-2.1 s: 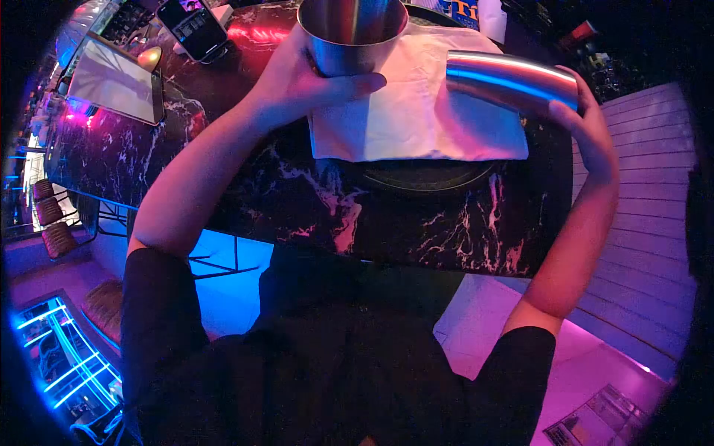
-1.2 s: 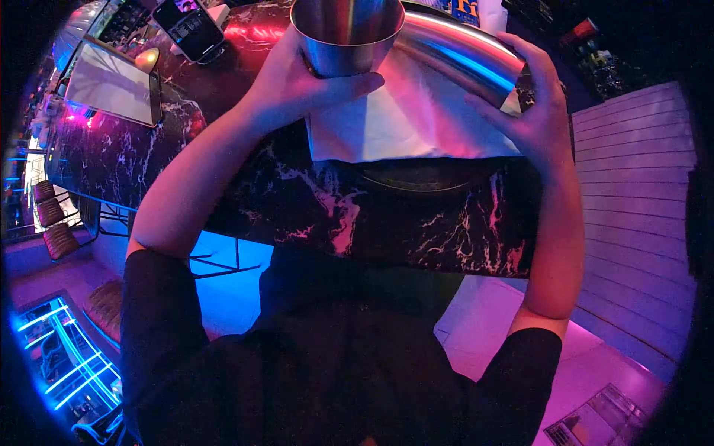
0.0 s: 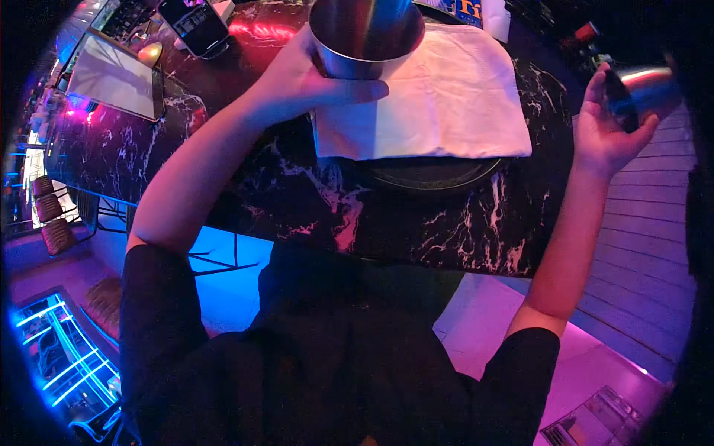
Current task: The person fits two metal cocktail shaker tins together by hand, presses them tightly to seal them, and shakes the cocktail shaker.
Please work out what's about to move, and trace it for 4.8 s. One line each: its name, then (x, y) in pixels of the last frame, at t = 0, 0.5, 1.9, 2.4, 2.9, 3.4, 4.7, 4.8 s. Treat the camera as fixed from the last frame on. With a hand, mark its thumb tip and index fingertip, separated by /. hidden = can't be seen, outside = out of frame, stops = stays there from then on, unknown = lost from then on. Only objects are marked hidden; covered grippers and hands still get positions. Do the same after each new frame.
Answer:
small steel shaker tin: (365, 36) (393, 106) (365, 27) (339, 30) (345, 38) (339, 40) (361, 58) (364, 62)
large steel shaker tin: (644, 94) (590, 67) (515, 66) (535, 90) (524, 87) (491, 63) (463, 72) (465, 72)
left hand: (368, 89)/(369, 32) (378, 148)/(406, 49) (378, 84)/(363, 33) (352, 43)/(344, 21) (350, 31)/(341, 12) (338, 16)/(326, 6) (375, 52)/(347, 18) (378, 57)/(347, 16)
right hand: (655, 121)/(640, 85) (592, 71)/(567, 46) (504, 74)/(521, 48) (585, 62)/(548, 47) (571, 69)/(562, 54) (495, 106)/(521, 56) (457, 137)/(455, 76) (460, 137)/(460, 76)

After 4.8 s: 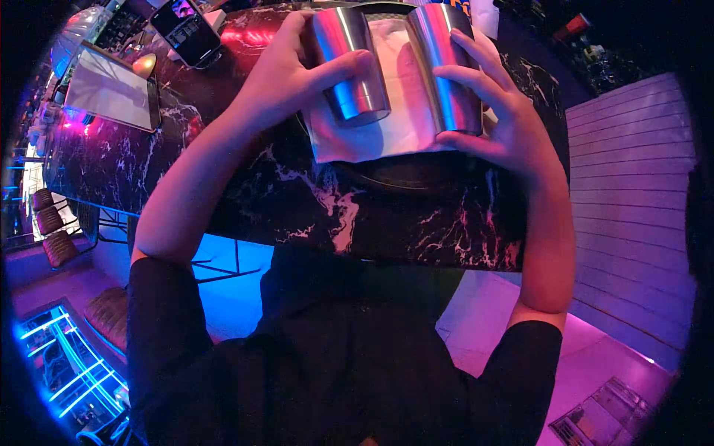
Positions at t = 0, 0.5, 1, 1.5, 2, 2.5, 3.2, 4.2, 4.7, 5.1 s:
small steel shaker tin: (349, 66) (350, 68) (353, 66) (348, 68) (383, 62) (389, 62) (394, 62) (385, 64) (374, 65) (395, 64)
large steel shaker tin: (448, 70) (461, 72) (465, 73) (470, 74) (459, 72) (467, 74) (464, 73) (452, 72) (447, 73) (456, 75)
left hand: (363, 60)/(332, 22) (364, 77)/(373, 34) (370, 131)/(395, 63) (352, 81)/(347, 41) (369, 105)/(389, 62) (370, 118)/(401, 58) (374, 115)/(380, 74) (369, 92)/(351, 72) (355, 76)/(350, 68) (363, 101)/(369, 77)
right hand: (447, 135)/(443, 74) (502, 74)/(493, 64) (488, 94)/(487, 82) (510, 73)/(511, 76) (492, 83)/(491, 70) (489, 87)/(487, 74) (517, 66)/(512, 70) (500, 75)/(492, 70) (499, 77)/(493, 69) (516, 65)/(506, 60)

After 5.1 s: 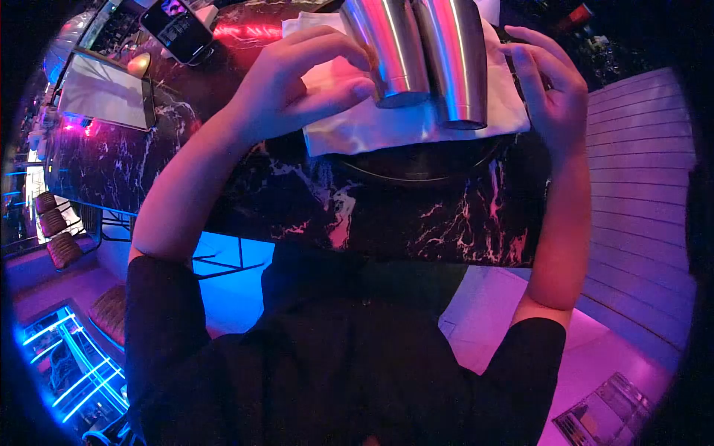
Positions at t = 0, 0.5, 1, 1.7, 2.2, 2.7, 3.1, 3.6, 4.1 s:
small steel shaker tin: (389, 50) (408, 48) (374, 53) (375, 53) (414, 49) (424, 50) (424, 50) (363, 60) (330, 70)
large steel shaker tin: (455, 60) (473, 62) (441, 59) (446, 59) (478, 65) (488, 68) (485, 67) (434, 64) (427, 64)
left hand: (357, 91)/(362, 65) (363, 109)/(372, 85) (348, 51)/(349, 20) (344, 46)/(345, 45) (366, 97)/(378, 68) (372, 121)/(394, 66) (365, 85)/(377, 44) (325, 14)/outside (326, 16)/(322, 6)
right hand: (520, 51)/(509, 45) (528, 43)/(515, 48) (531, 56)/(501, 72) (543, 43)/(512, 58) (557, 40)/(528, 61) (559, 39)/(532, 55) (529, 41)/(516, 75) (518, 50)/(506, 72) (506, 58)/(501, 73)

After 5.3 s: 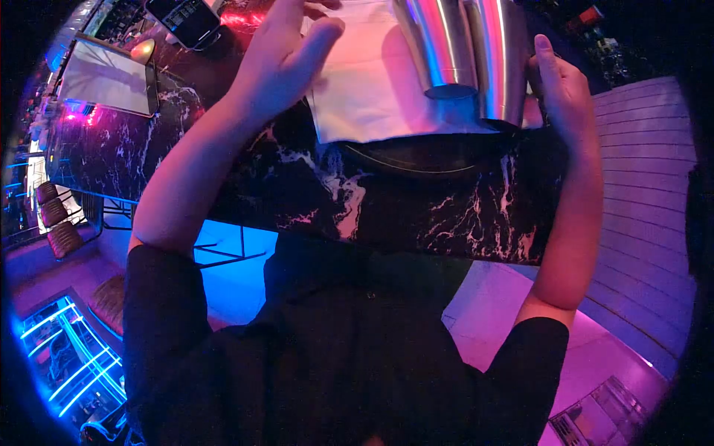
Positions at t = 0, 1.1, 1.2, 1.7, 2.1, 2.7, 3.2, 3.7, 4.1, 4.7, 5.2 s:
small steel shaker tin: (437, 42) (370, 56) (392, 55) (442, 57) (369, 65) (411, 56) (407, 53) (353, 56) (381, 56) (388, 53) (397, 50)
large steel shaker tin: (500, 60) (441, 60) (460, 64) (504, 78) (444, 69) (479, 69) (475, 63) (424, 59) (449, 39) (533, 21) (506, 62)
left hand: (346, 23)/outside (337, 41)/(337, 65) (343, 60)/(345, 75) (343, 37)/(344, 55) (338, 23)/(334, 45) (353, 100)/(365, 97) (345, 45)/(345, 60) (369, 54)/(340, 51) (395, 97)/(377, 61) (381, 94)/(363, 2) (387, 106)/(387, 13)
right hand: (542, 40)/(528, 73) (574, 43)/(524, 60) (574, 42)/(529, 56) (558, 40)/(536, 67) (551, 53)/(515, 64) (554, 40)/(529, 64) (563, 44)/(531, 86) (424, 107)/(458, 57) (454, 94)/(486, 32) (562, 44)/(579, 23) (481, 76)/(508, 23)

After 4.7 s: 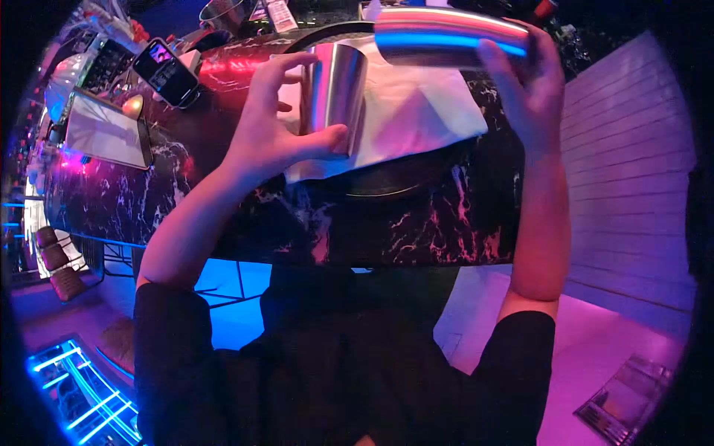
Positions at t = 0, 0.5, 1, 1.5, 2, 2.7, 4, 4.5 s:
small steel shaker tin: (334, 99) (341, 96) (337, 82) (335, 151) (340, 248) (308, 121) (344, 130) (318, 154)
large steel shaker tin: (453, 39) (434, 81) (431, 72) (449, 72) (434, 105) (456, 45) (536, 41) (454, 60)
white cloth towel: (390, 110) (390, 110) (376, 91) (357, 93) (355, 146) (397, 164) stops
round black serving tray: (388, 176) (388, 176) (374, 175) (339, 40) (307, 87) (396, 250) stops
left hand: (333, 135)/(308, 58) (338, 145)/(329, 64) (331, 123)/(316, 56) (296, 182)/(304, 143) (279, 264)/(318, 233) (303, 172)/(345, 113) (325, 197)/(349, 113) (287, 206)/(339, 124)
right hand: (481, 51)/(499, 25) (409, 104)/(430, 49) (398, 123)/(418, 50) (434, 89)/(435, 58) (441, 139)/(408, 96) (519, 42)/(493, 33) (534, 44)/(506, 29) (412, 111)/(408, 70)

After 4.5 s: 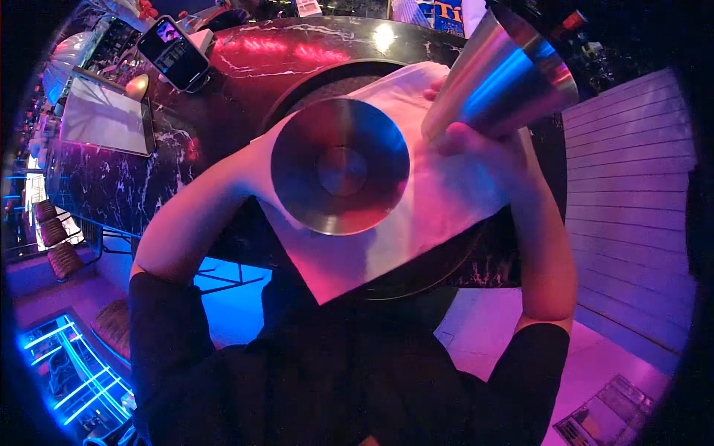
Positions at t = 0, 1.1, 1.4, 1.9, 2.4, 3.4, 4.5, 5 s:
small steel shaker tin: (340, 167) (380, 198) (381, 185) (343, 169) (346, 179) (351, 172) (353, 181) (358, 188)
large steel shaker tin: (500, 80) (619, 60) (543, 43) (448, 84) (427, 111) (465, 42) (445, 88) (465, 117)
left hand: (302, 223)/(367, 135) (347, 227)/(383, 151) (349, 224)/(384, 139) (317, 232)/(370, 125) (336, 208)/(372, 150) (316, 236)/(374, 132) (320, 243)/(376, 155) (318, 243)/(372, 169)
right hand: (449, 132)/(446, 80) (643, 132)/(614, 58) (611, 101)/(566, 52) (499, 111)/(511, 46) (464, 155)/(471, 71) (451, 108)/(477, 59) (410, 173)/(434, 85) (423, 185)/(433, 104)

